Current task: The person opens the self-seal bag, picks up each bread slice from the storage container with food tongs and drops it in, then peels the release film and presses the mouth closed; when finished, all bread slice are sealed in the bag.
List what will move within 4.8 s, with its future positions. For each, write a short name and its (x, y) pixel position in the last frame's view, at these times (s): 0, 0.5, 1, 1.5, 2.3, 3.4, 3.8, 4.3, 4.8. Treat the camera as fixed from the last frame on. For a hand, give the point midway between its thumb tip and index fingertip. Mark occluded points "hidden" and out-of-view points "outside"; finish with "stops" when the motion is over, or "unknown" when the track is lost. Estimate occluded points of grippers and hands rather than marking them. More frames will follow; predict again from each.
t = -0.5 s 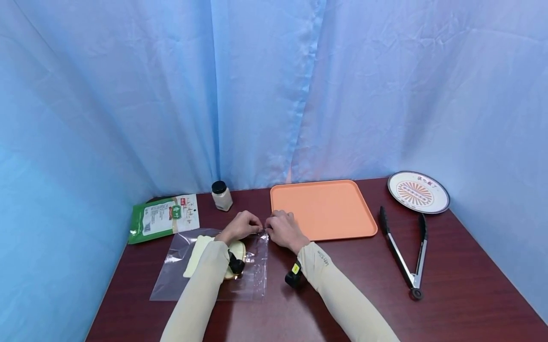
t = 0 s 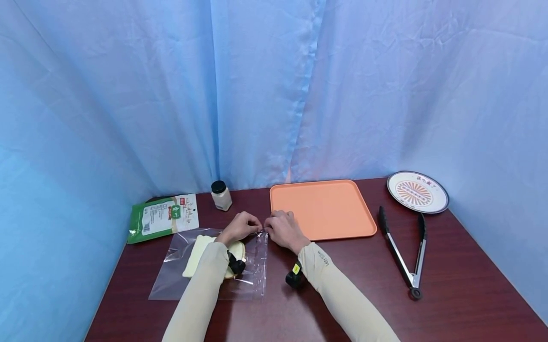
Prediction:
thin clear release film strip: (265, 261) (265, 262) (265, 262) (265, 261) (266, 259) (269, 256) (275, 256) (280, 254) (284, 255)
right hand: (270, 227) (271, 227) (272, 228) (277, 228) (286, 230) (298, 230) (303, 230) (310, 230) (316, 230)

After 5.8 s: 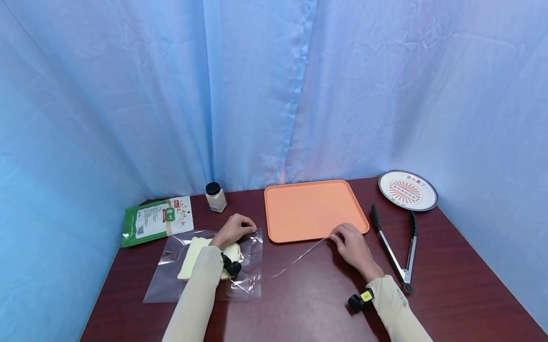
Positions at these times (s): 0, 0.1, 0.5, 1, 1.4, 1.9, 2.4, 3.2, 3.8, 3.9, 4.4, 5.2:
clear self-seal bag with bread slices: (206, 264) (206, 264) (206, 264) (206, 264) (207, 264) (207, 264) (207, 264) (209, 264) (208, 271) (207, 273) (212, 287) (220, 289)
thin clear release film strip: (302, 256) (305, 256) (317, 254) stops
left hand: (261, 229) (261, 229) (261, 229) (261, 228) (260, 222) (253, 215) (236, 224) (230, 237) (217, 246) (214, 250) (208, 276) (205, 287)
right hand: (334, 235) (338, 236) (352, 238) (354, 240) (349, 238) (324, 243) (293, 259) (240, 302) (249, 302) (252, 297) (256, 274) (255, 257)

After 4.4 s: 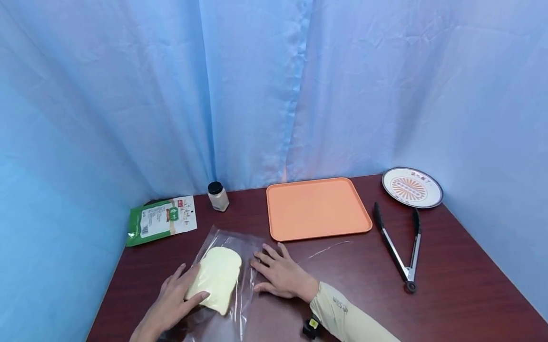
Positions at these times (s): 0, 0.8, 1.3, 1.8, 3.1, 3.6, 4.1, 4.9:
clear self-seal bag with bread slices: (215, 285) (223, 287) (223, 287) (223, 287) (214, 269) (212, 278) (214, 276) (219, 268)
left hand: (211, 275) (207, 285) (184, 266) (193, 265) (181, 257) (169, 277) (176, 277) (183, 267)
right hand: (258, 273) (256, 256) (263, 246) (257, 249) (246, 240) (249, 251) (242, 255) (256, 243)

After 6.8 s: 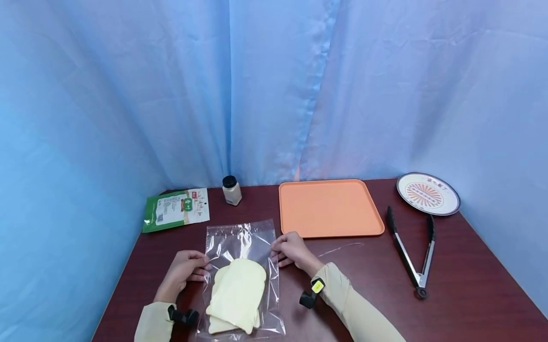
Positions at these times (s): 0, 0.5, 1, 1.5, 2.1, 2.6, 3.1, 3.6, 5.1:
left hand: (215, 259) (215, 240) (219, 234) (217, 233) (216, 232) (215, 232) (216, 234) (216, 236) (221, 236)
right hand: (275, 247) (272, 237) (272, 230) (275, 228) (275, 226) (276, 228) (277, 228) (276, 227) (274, 231)

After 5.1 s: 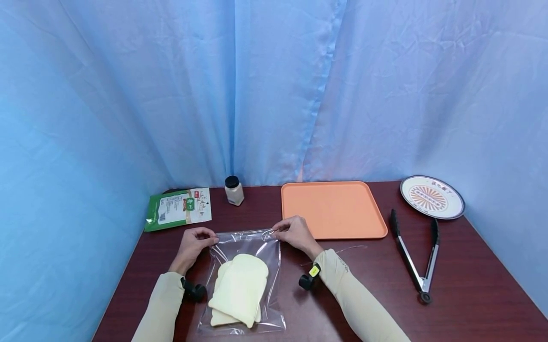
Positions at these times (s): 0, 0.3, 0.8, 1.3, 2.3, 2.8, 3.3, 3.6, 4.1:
right hand: (276, 232) (278, 232) (279, 231) (259, 219) (237, 234) (252, 232) (266, 229) (273, 228) unknown

